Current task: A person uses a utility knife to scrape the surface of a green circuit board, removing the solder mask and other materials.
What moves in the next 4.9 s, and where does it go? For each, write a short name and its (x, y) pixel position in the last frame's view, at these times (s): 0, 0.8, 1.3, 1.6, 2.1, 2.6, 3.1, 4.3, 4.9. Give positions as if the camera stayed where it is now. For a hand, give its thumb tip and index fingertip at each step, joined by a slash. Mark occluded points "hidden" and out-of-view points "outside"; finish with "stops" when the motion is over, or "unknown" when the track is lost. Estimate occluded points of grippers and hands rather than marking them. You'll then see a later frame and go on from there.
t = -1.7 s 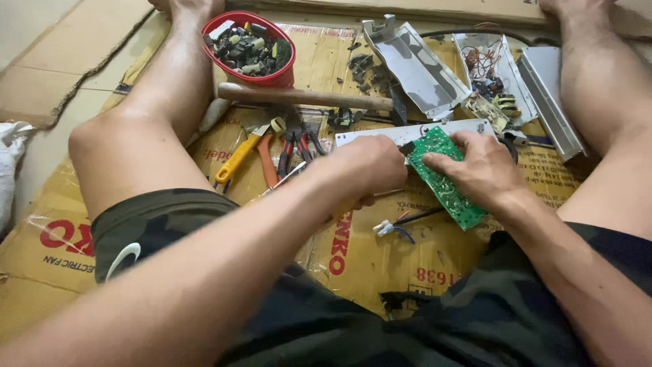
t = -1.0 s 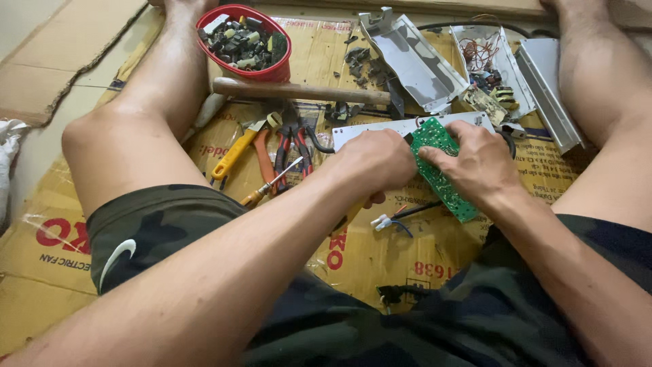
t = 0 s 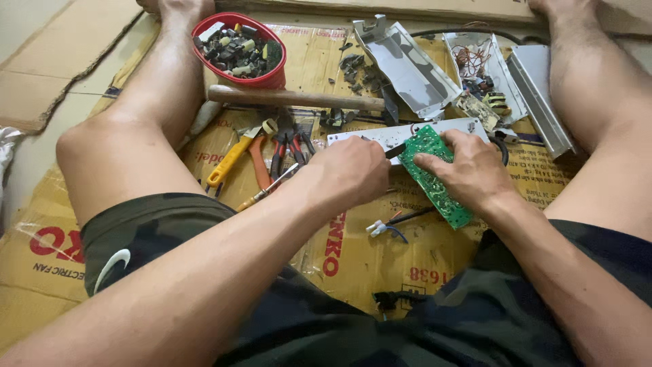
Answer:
green circuit board: (436, 176) (431, 129) (386, 186) (391, 196) (398, 204) (395, 182) (403, 142) (420, 171) (427, 173)
yellow and black utility knife: (387, 156) (351, 172) (338, 227) stops
yellow and red screwdriver: hidden (283, 203) (283, 203) (283, 203) (283, 203) (283, 203) (283, 203) (325, 200) (324, 199)
left hand: (388, 164)/(369, 170) (376, 148)/(346, 170) (364, 137)/(368, 147) (380, 147)/(382, 155) (388, 152)/(388, 160) (360, 133)/(359, 147) (377, 128)/(381, 140) (328, 206)/(324, 203) (328, 203)/(325, 187)
right hand: (417, 155)/(440, 138) (426, 135)/(441, 126) (397, 145)/(401, 130) (389, 149)/(388, 136) (419, 134)/(407, 145) (426, 125)/(416, 131) (406, 145)/(404, 138) (421, 162)/(426, 162) (419, 150)/(429, 160)

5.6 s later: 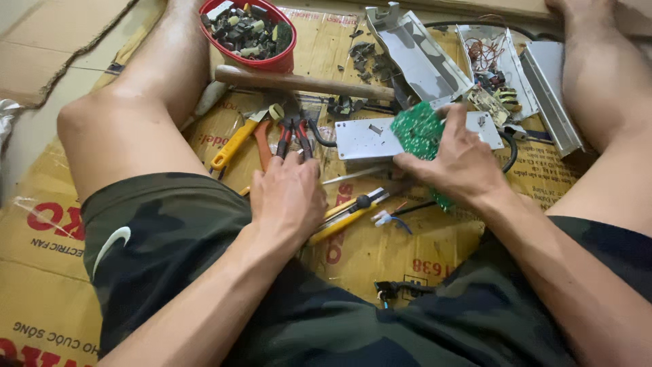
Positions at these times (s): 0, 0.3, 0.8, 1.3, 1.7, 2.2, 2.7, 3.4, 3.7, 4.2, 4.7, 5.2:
green circuit board: (423, 143) (413, 132) (410, 142) (410, 142) (414, 140) (413, 141) (415, 142) (436, 168) (436, 168) (433, 172) (434, 177) (436, 177)
yellow and black utility knife: (344, 214) (344, 214) (344, 214) (344, 214) (344, 214) hidden hidden (367, 200) (365, 161) (392, 146) (360, 194) (404, 141)
small wooden-handled screwdriver: (248, 190) (271, 169) (317, 130) hidden hidden hidden hidden (273, 139) stops
left hand: (315, 186)/(312, 184) (290, 169)/(287, 161) (316, 144)/(327, 136) (378, 160)/(377, 156) (381, 139)/(377, 146) (381, 153)/(381, 163) (385, 146)/(383, 150) (358, 217)/(355, 203) (369, 179)/(368, 183) (392, 142)/(375, 163) (395, 152)/(391, 182) (389, 131)/(377, 148)
right hand: (396, 163)/(433, 123) (411, 152)/(417, 105) (401, 157)/(406, 129) (404, 156)/(402, 129) (407, 150)/(405, 126) (406, 152)/(405, 130) (406, 157)/(403, 130) (427, 139)/(430, 131) (421, 144)/(424, 129) (415, 144)/(418, 133) (408, 150)/(413, 138) (406, 151)/(408, 139)

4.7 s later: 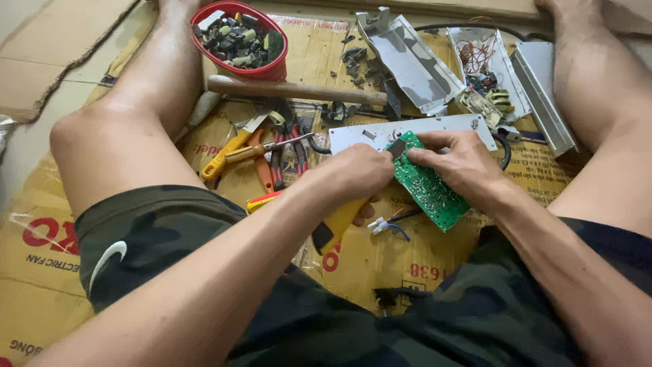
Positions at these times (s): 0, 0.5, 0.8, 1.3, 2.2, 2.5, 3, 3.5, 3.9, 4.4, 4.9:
green circuit board: (428, 181) (430, 181) (428, 181) (425, 181) (447, 200) (426, 182) stops
yellow and black utility knife: (351, 204) (393, 150) (393, 150) (385, 151) (359, 155) (383, 150) (322, 155) (333, 119) (385, 139) (322, 146) (394, 140)
left hand: (388, 158)/(385, 188) (381, 138)/(370, 154) (376, 140)/(360, 153) (371, 140)/(351, 154) (417, 155)/(394, 160) (364, 156)/(358, 170) (378, 145)/(369, 154) (383, 140)/(374, 140) (383, 140)/(359, 148) (384, 146)/(374, 151) (380, 151)/(372, 163)

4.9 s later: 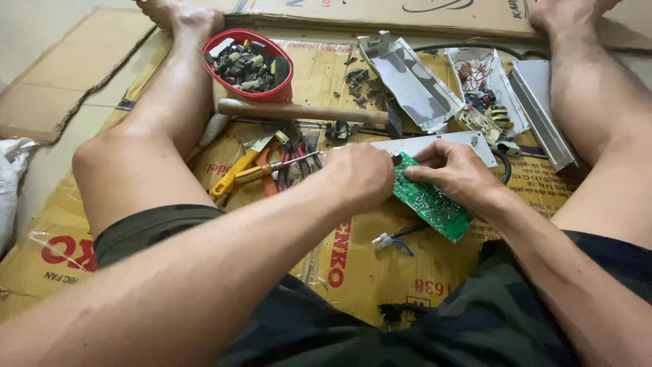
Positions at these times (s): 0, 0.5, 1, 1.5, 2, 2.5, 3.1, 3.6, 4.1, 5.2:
green circuit board: (430, 198) (433, 200) (442, 210) (428, 195) (427, 196) (428, 197) (415, 186) (404, 206) (402, 201) (436, 181)
yellow and black utility knife: (391, 161) (374, 179) (355, 199) (335, 221) (339, 228) (337, 229) (357, 211) (351, 219) (353, 217) (383, 222)
left hand: (381, 168)/(374, 180) (391, 156)/(384, 172) (407, 168)/(398, 172) (382, 173)/(371, 201) (382, 174)/(375, 201) (387, 180)/(371, 202) (393, 174)/(387, 166) (387, 187)/(385, 186) (389, 182)/(385, 183) (409, 173)/(406, 176)
right hand: (405, 176)/(413, 162) (408, 177)/(413, 163) (407, 178)/(409, 165) (403, 176)/(402, 157) (401, 179)/(404, 157) (401, 175)/(402, 161) (424, 135)/(405, 137) (413, 152)/(399, 154) (416, 156)/(403, 165) (414, 147)/(407, 149)

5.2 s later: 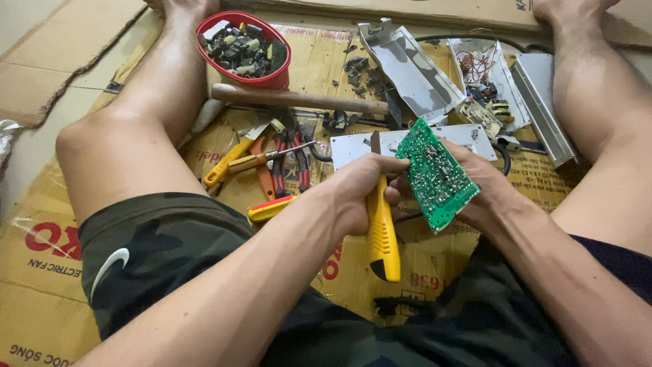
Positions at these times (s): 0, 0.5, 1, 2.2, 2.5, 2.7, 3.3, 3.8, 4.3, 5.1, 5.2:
green circuit board: (436, 174) (433, 164) (422, 160) (416, 165) (449, 131) (492, 112) (473, 124) (498, 124) stops
yellow and black utility knife: (381, 216) (393, 215) (383, 201) (326, 175) (281, 157) (278, 153) (270, 177) stops
small black transformer: (337, 119) (337, 119) (337, 119) (337, 119) (337, 119) (337, 119) (337, 119) (344, 118) (350, 116) (404, 144) (404, 146)
left hand: (409, 166)/(405, 169) (417, 162)/(414, 170) (394, 148)/(388, 158) (354, 158)/(337, 173) (289, 160)/(282, 144) (293, 163)/(277, 145) (306, 168)/(295, 151) (349, 123)/(330, 111) (345, 108)/(338, 134) (370, 150)/(364, 160) (365, 159)/(358, 167)
right hand: (415, 139)/(407, 141) (429, 140)/(422, 140) (459, 127)/(453, 140) (415, 156)/(425, 166) (455, 143)/(457, 141) (494, 127)/(523, 115) (471, 146)/(505, 124) (446, 145)/(468, 119) (403, 152)/(421, 119) (400, 165)/(415, 134) (404, 155)/(413, 135)

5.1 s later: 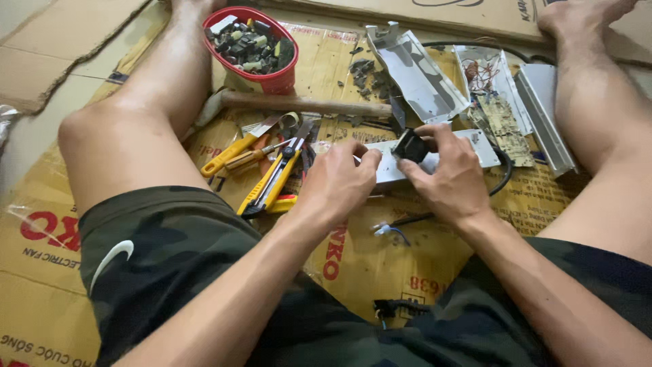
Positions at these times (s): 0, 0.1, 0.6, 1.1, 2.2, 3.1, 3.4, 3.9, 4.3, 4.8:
yellow and red screwdriver: (289, 203) (289, 203) (289, 203) (314, 201) (334, 167) (266, 162) (267, 138) (317, 209) stops
small black transformer: (410, 147) (409, 149) (414, 154) (413, 151) (411, 154) (414, 150) (416, 151) (420, 156) (417, 153) (416, 152)
left hand: (377, 151)/(369, 161) (371, 160)/(363, 168) (312, 121)/(308, 106) (340, 190)/(331, 192) (348, 170)/(345, 169) (264, 178)/(253, 175) (270, 137)/(262, 146) (257, 162)/(248, 165) (380, 147)/(380, 150) (395, 144)/(393, 158)
right hand: (404, 168)/(420, 137) (408, 158)/(417, 139) (411, 165)/(426, 147) (416, 165)/(425, 143) (413, 162)/(426, 150) (416, 160)/(420, 137) (425, 161)/(422, 135) (436, 168)/(429, 141) (418, 165)/(421, 144) (415, 161)/(420, 144)

